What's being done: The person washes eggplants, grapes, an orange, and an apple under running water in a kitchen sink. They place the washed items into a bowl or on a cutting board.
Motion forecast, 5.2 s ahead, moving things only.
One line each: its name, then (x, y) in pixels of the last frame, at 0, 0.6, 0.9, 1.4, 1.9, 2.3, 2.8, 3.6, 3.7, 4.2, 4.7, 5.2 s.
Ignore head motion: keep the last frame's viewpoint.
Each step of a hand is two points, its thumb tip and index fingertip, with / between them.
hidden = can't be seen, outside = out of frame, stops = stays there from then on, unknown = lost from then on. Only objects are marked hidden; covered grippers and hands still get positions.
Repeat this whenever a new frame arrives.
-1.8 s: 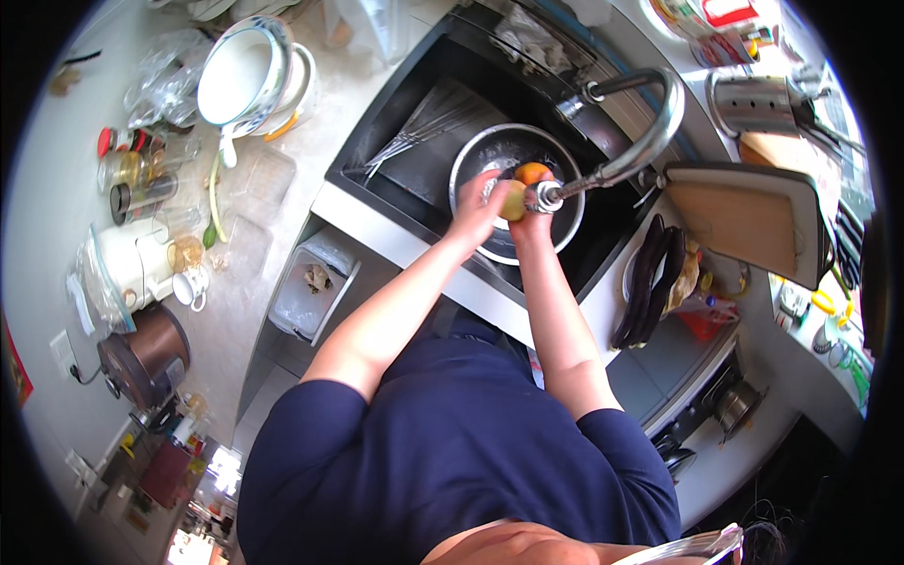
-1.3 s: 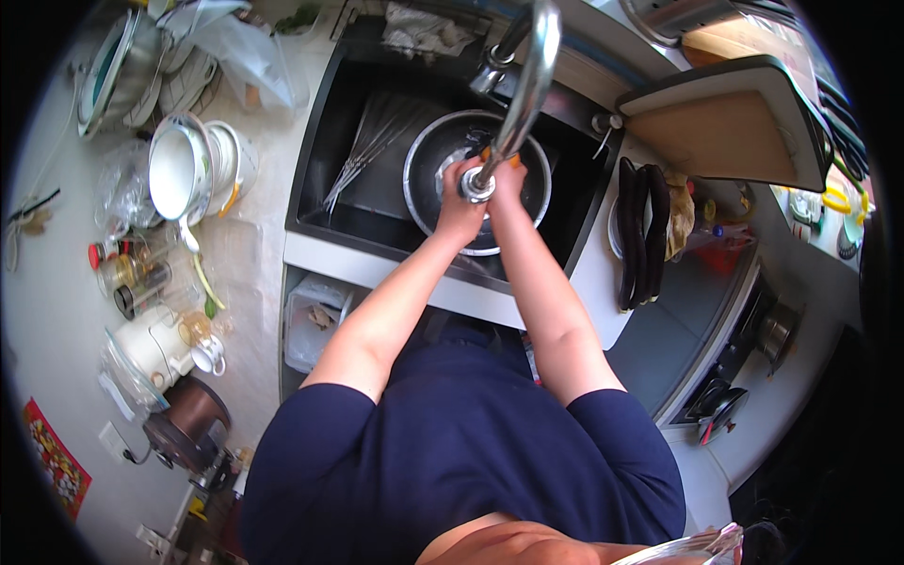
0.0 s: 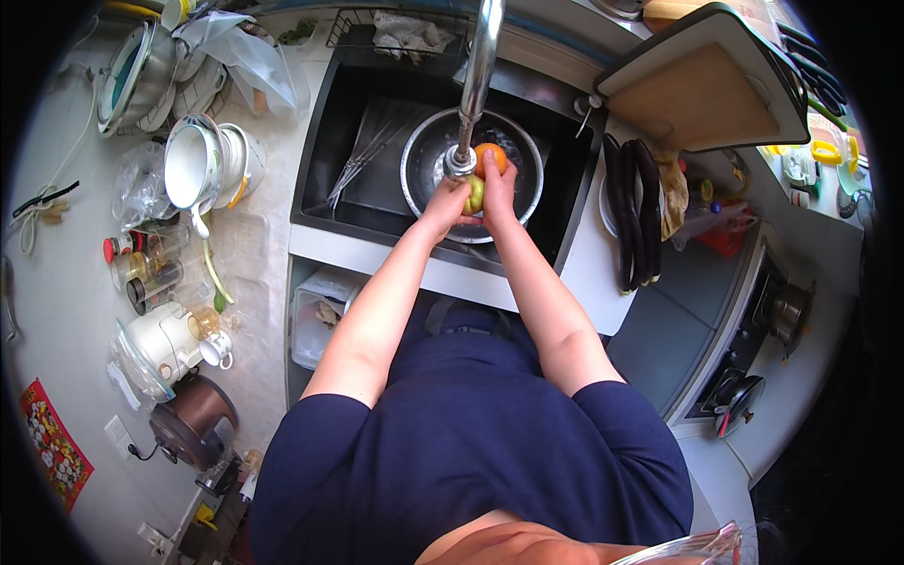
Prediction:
orange: (489, 158) (437, 177) (473, 187) (469, 191) (473, 184) (445, 177) (431, 174) (443, 159) (441, 155) (439, 172) (432, 162) (225, 242)
yellow-green apple: (472, 195) (436, 217) (460, 223) (454, 224) (472, 224) (442, 218) (428, 216) (449, 191) (452, 182) (447, 206) (338, 225) (263, 242)
left hand: (471, 185)/(474, 174) (422, 174)/(440, 185) (478, 186)/(472, 177) (462, 177)/(473, 184) (473, 174)/(471, 179) (434, 163)/(458, 175) (431, 180)/(435, 184) (429, 152)/(457, 153) (423, 149)/(457, 148) (417, 168)/(456, 161) (447, 161)/(417, 155) (226, 228)/(228, 242)
right hand: (493, 151)/(496, 155) (431, 183)/(454, 160) (476, 157)/(467, 177) (468, 182)/(456, 167) (470, 153)/(459, 163) (438, 167)/(441, 154) (423, 176)/(428, 161) (457, 185)/(452, 170) (469, 194)/(463, 178) (489, 103)/(482, 106) (502, 92)/(498, 92) (523, 157)/(519, 158)

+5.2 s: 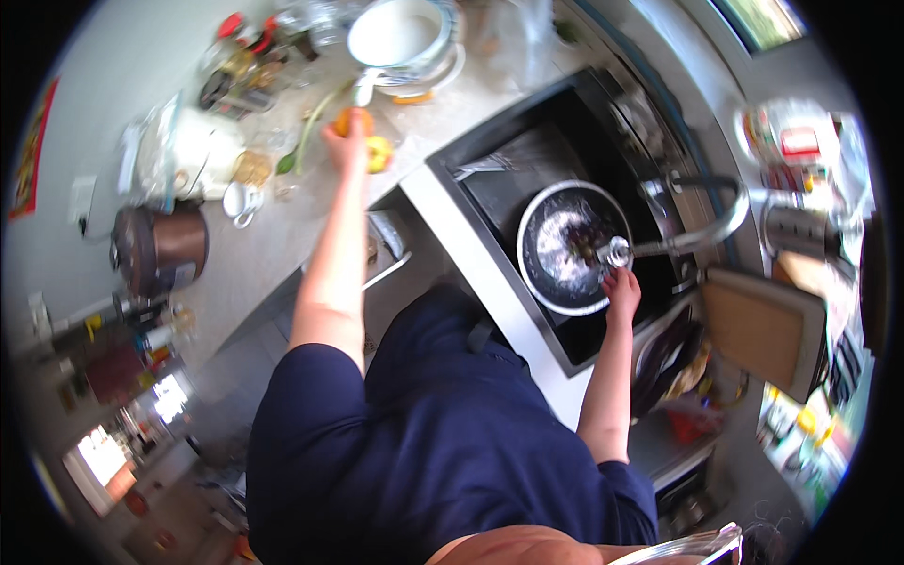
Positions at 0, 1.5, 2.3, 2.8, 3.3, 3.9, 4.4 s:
bunch of purple grapes: (588, 243) (588, 243) (588, 243) (575, 229) (575, 242) (574, 259) (576, 237)
left hand: (360, 112)/(343, 123) (498, 206)/(500, 201) (497, 207)/(496, 207) stops
right hand: (619, 267)/(614, 264) (584, 262)/(584, 265) (582, 264)/(581, 268) (566, 238)/(579, 218) (554, 243)/(560, 230) (586, 241)/(588, 242) (592, 244)/(585, 238)

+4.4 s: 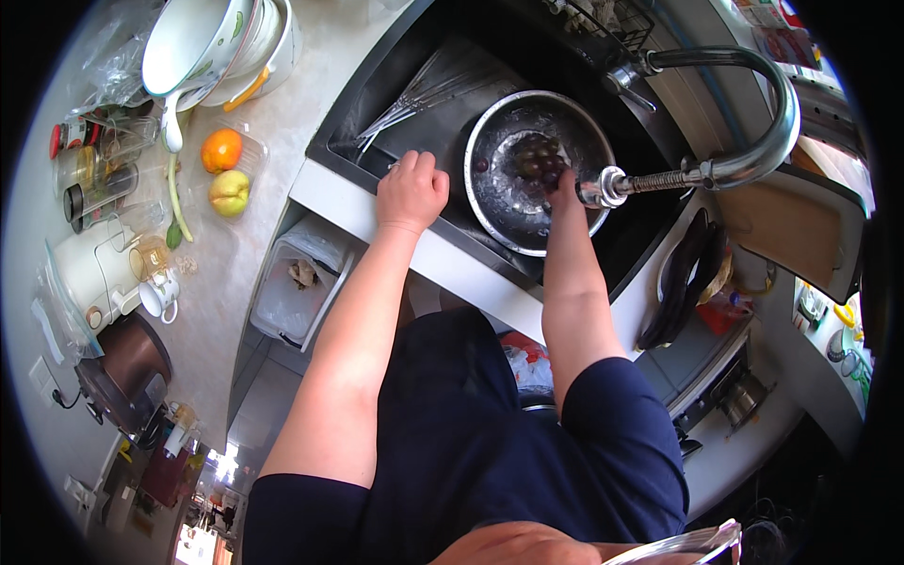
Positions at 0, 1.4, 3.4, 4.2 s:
white enamel saucepan: (188, 44) (188, 44) (188, 34) (86, 209)
left hand: (431, 172)/(426, 175) (428, 170)/(426, 174) (188, 76)/(194, 111) (124, 248)/(148, 280)
right hand: (558, 158)/(547, 154) (528, 179)/(531, 175) (544, 182)/(547, 183) (236, 13)/outside

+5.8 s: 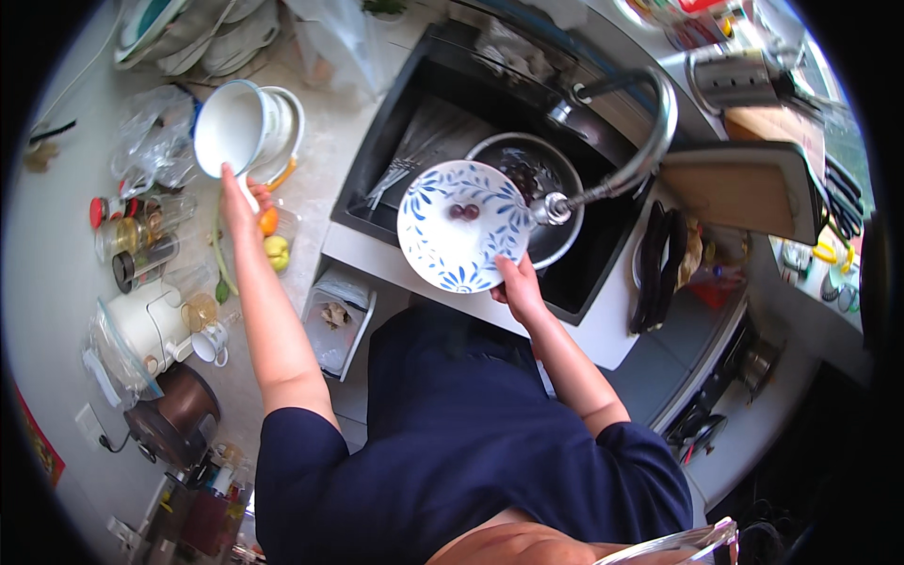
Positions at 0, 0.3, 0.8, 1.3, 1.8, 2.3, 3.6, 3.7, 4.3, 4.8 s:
bunch of purple grapes: (520, 177) (520, 177) (520, 177) (533, 224) (581, 225) (526, 223) (501, 224) (512, 223) (508, 206) (516, 217)
white bowl with blue leaf pattern: (463, 226) (456, 215) (432, 206) (438, 191) (479, 188) (510, 208) (499, 229) (508, 228) (511, 214) (519, 218)
left hand: (230, 164)/(246, 181) (391, 230)/(372, 213) (408, 237)/(389, 212) (411, 225)/(395, 202) (449, 210)/(443, 188) (490, 221)/(482, 203) (468, 251)/(461, 227) (476, 247)/(470, 223) (472, 230)/(468, 205) (484, 234)/(482, 210)
right hand: (499, 256)/(498, 248) (497, 241)/(493, 233) (536, 198)/(536, 188) (541, 227)/(535, 239) (581, 252)/(573, 263) (543, 248)/(553, 235) (531, 224)/(528, 209) (545, 214)/(539, 202) (542, 188)/(528, 181) (529, 199)/(529, 191)

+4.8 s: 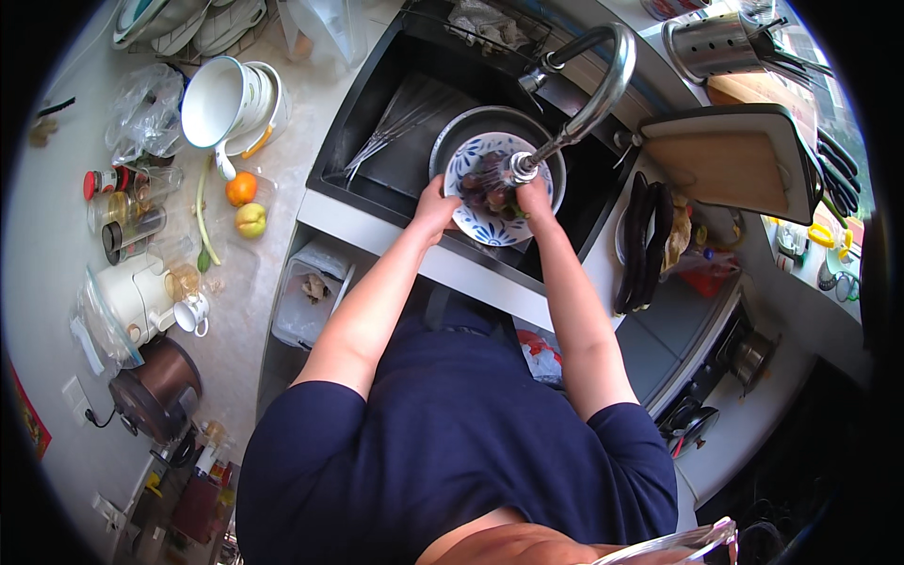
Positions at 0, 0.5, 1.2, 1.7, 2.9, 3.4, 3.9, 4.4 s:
bunch of purple grapes: (493, 185) (480, 184) (518, 199) (534, 189) (525, 190) (515, 182) (518, 187) (527, 197)
white bowl with blue leaf pattern: (497, 188) (480, 186) (514, 201) (533, 193) (528, 200) (519, 187) (521, 191) (528, 203)
chrome gooseneck faucet spout: (610, 88) (610, 88) (646, 116) stops
left hand: (460, 202)/(459, 179) (444, 203)/(440, 180) (477, 212)/(478, 189) (496, 207)/(493, 183) (491, 210)/(490, 186) (484, 200)/(481, 177) (484, 199)/(486, 178) (494, 212)/(494, 190)
right hand: (505, 167)/(507, 160) (501, 161)/(492, 154) (554, 190)/(567, 157) (590, 185)/(578, 164) (552, 198)/(552, 210) (536, 185)/(541, 182) (570, 193)/(574, 190) (557, 199)/(557, 188)

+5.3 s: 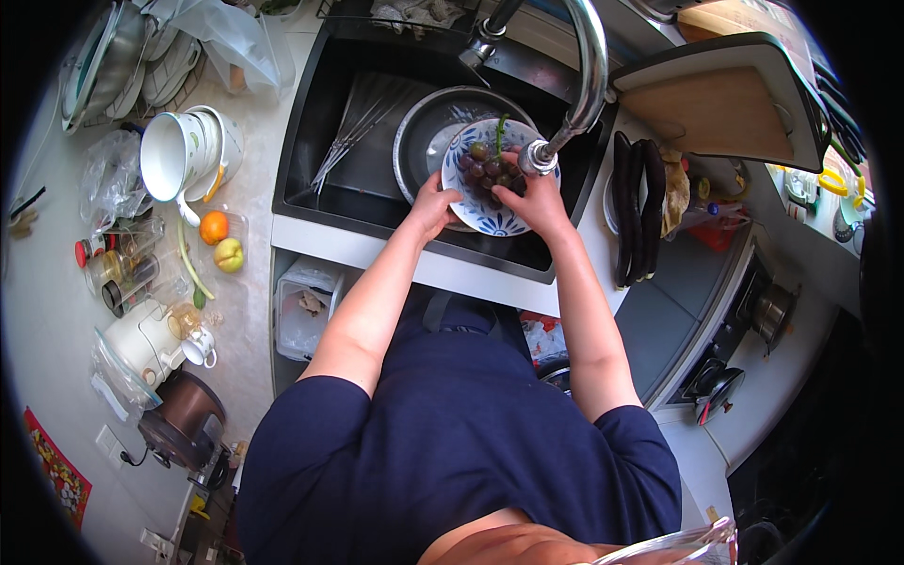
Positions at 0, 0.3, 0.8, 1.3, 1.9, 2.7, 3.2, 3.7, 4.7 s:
bunch of purple grapes: (490, 168) (485, 173) (497, 176) (523, 158) (485, 168) (479, 158) (486, 166) (463, 161) (375, 165)
white bowl with blue leaf pattern: (499, 177) (498, 179) (504, 182) (522, 172) (494, 173) (488, 165) (492, 170) (470, 168) (384, 168)
left hand: (462, 195)/(459, 171) (459, 197)/(458, 172) (465, 200)/(462, 174) (474, 190)/(473, 172) (460, 202)/(450, 176) (453, 195)/(443, 168) (456, 202)/(449, 175) (435, 200)/(425, 174) (360, 217)/(343, 188)
right hand: (500, 189)/(508, 157) (484, 180)/(496, 162) (553, 202)/(563, 189) (411, 249)/(400, 222) (363, 315)/(351, 286) (613, 224)/(615, 222) (482, 65)/(496, 66) (485, 78)/(496, 72) (528, 199)/(531, 189)

